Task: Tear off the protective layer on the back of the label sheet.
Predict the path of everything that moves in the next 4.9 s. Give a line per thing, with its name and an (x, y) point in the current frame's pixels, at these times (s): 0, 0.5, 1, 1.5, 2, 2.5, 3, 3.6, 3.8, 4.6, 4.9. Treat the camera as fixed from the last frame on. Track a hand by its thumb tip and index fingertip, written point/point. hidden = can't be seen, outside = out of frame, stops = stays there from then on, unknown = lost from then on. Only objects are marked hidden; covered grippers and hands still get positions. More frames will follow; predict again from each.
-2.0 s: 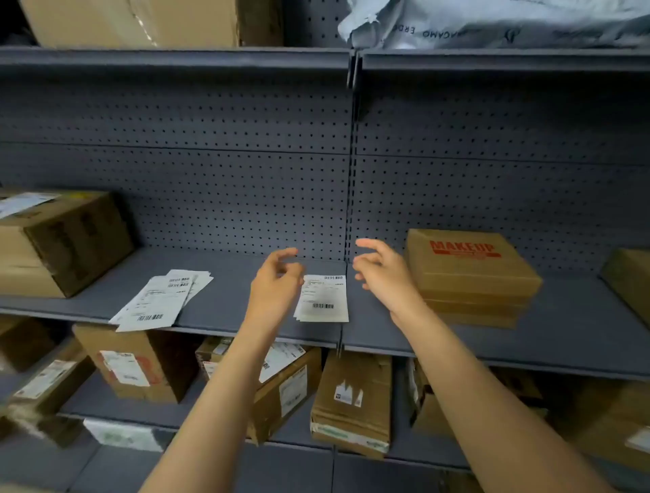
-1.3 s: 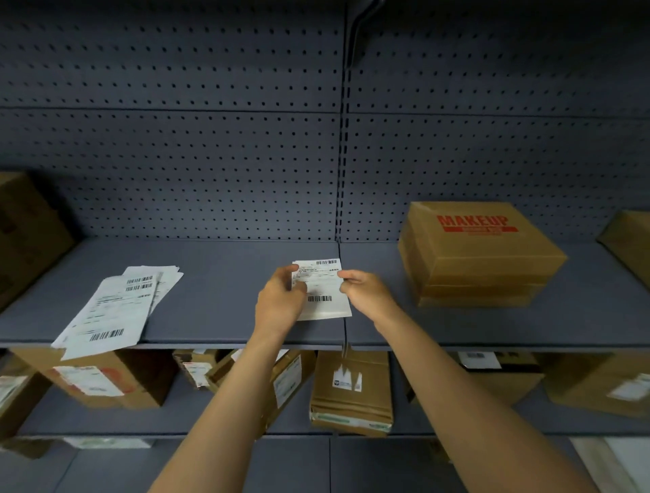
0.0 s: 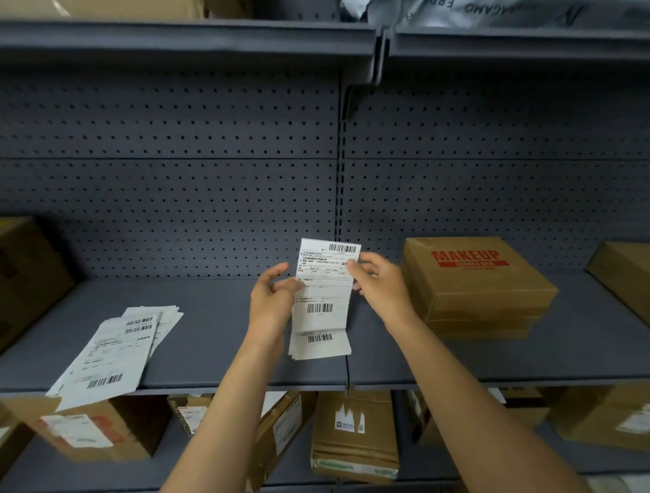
white printed shipping label: (324, 286) (364, 252) (422, 231) (463, 206) (430, 244) (425, 258) (426, 258) (429, 253) (423, 246) (375, 201) (358, 183)
translucent white label backing paper: hidden hidden hidden hidden hidden hidden hidden hidden (448, 208) (435, 197) (445, 191)
left hand: (297, 281)/(289, 265) (339, 205)/(340, 206) (437, 206)/(434, 197) (459, 202)/(467, 196) (445, 201)/(453, 201) (433, 203)/(443, 203) (435, 200)/(446, 204) (423, 197)/(436, 203) (406, 197)/(420, 205) (327, 191)/(340, 192) (302, 181)/(315, 183)
right hand: (350, 262)/(349, 260) (401, 219)/(394, 214) (455, 200)/(444, 201) (476, 198)/(456, 203) (457, 205)/(437, 210) (445, 206)/(429, 212) (444, 202)/(432, 209) (447, 202)/(439, 212) (455, 210)/(446, 219) (482, 206)/(466, 215) (510, 196)/(490, 204)

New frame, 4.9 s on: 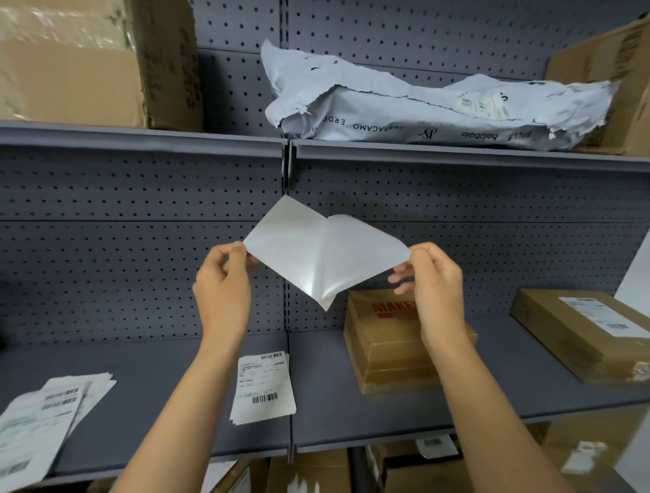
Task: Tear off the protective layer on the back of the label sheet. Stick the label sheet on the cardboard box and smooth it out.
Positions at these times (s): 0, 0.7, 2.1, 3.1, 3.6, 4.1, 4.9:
white printed shipping label: (288, 247) (251, 252) (200, 347) (211, 326) (212, 292) (278, 268) (410, 269)
translucent white label backing paper: (360, 254) (365, 262) (280, 395) (245, 382) stops
left hand: (238, 246)/(251, 247) (181, 241)/(196, 244) (176, 295)/(193, 301) (189, 282)/(202, 290) (158, 269)/(207, 286) (248, 264)/(256, 287) (387, 265)/(387, 289)
right hand: (414, 257)/(398, 264) (444, 253)/(428, 248) (286, 340)/(280, 355) (199, 318)/(218, 310) (231, 269)/(241, 278) (306, 249)/(311, 254) (436, 263)/(432, 263)

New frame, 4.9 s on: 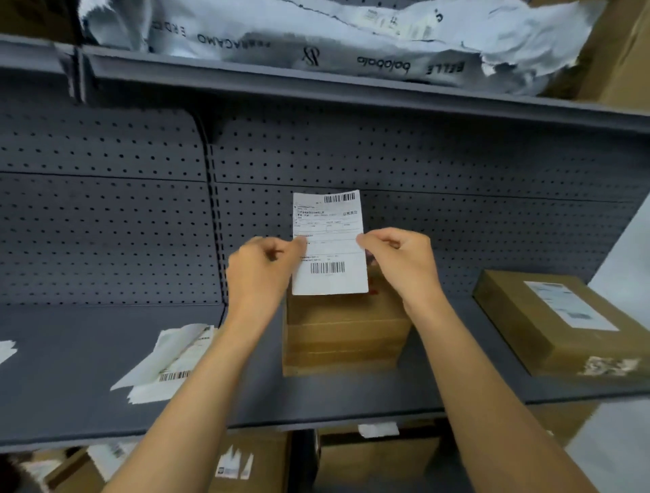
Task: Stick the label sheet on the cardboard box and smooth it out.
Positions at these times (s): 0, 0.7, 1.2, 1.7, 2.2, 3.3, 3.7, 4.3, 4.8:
white printed shipping label: (329, 243) (354, 260) (347, 279) (345, 289) (345, 291) (341, 299) (340, 295) stops
left hand: (301, 237)/(297, 265) (328, 252)/(324, 273) (325, 273)/(317, 290) (323, 285)/(316, 301) (325, 286)/(315, 300) (331, 274)/(335, 265) (325, 282)/(322, 271) (339, 290)/(339, 285) (324, 286)/(325, 284)
right hand: (360, 237)/(358, 237) (378, 257)/(375, 257) (368, 272)/(365, 275) (369, 281)/(366, 284) (365, 284)/(364, 286) (336, 269)/(333, 261) (348, 272)/(345, 278) (347, 288)/(339, 281) (360, 286)/(352, 281)

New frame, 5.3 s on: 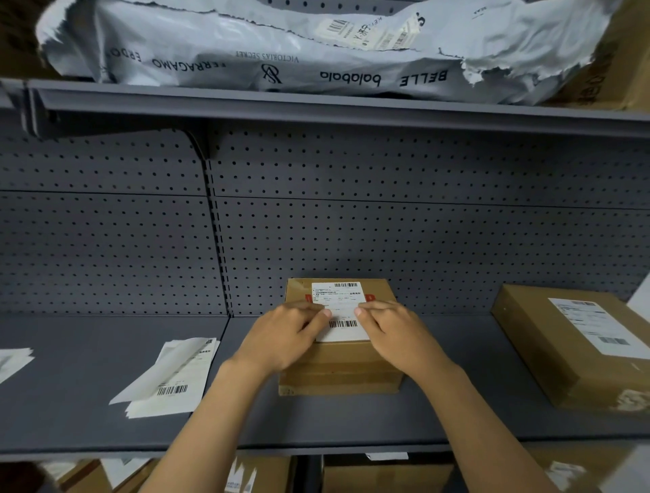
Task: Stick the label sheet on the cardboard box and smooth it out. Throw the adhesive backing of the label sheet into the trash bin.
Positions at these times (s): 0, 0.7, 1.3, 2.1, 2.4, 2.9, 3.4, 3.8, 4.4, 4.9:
translucent white label backing paper: (158, 371) (158, 371) (158, 371) (158, 371) (158, 371) (153, 358) (62, 324) outside outside hidden
left hand: (327, 308)/(331, 312) (329, 317)/(314, 291) (336, 322)/(321, 295) (261, 309)/(263, 290) (166, 349)/(168, 332) (141, 378)/(146, 362) (71, 340)/(74, 325) (15, 365)/outside outside unknown
right hand: (362, 309)/(360, 312) (350, 314)/(361, 281) (343, 319)/(353, 293) (347, 303)/(348, 289) (295, 300)/(290, 289) (219, 303)/(214, 297) (90, 333)/(126, 360) (34, 351)/(38, 355) outside unknown

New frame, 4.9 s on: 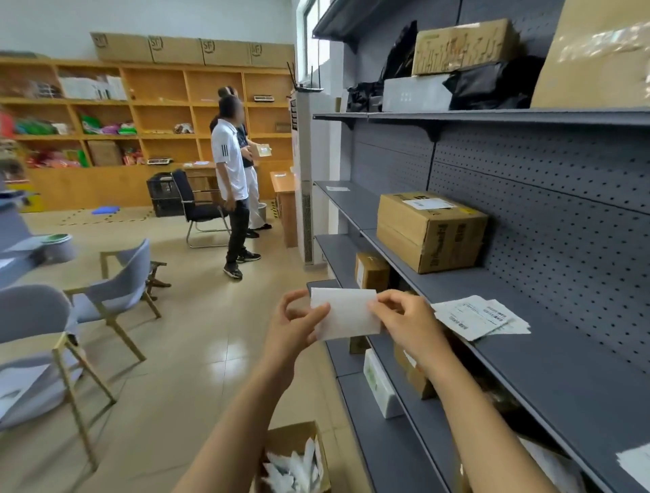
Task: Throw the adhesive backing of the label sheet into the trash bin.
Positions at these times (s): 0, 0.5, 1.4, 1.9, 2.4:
translucent white label backing paper: (344, 312) (264, 308) (276, 395) (285, 436) (276, 432)
left hand: (327, 302)/(310, 288) (250, 304)/(238, 291) (263, 398)/(259, 391) (273, 441)/(275, 437) (269, 422)/(270, 421)
right hand: (371, 300)/(367, 303) (290, 301)/(288, 303) (292, 390)/(288, 396) (302, 437)/(305, 441) (303, 420)/(299, 415)

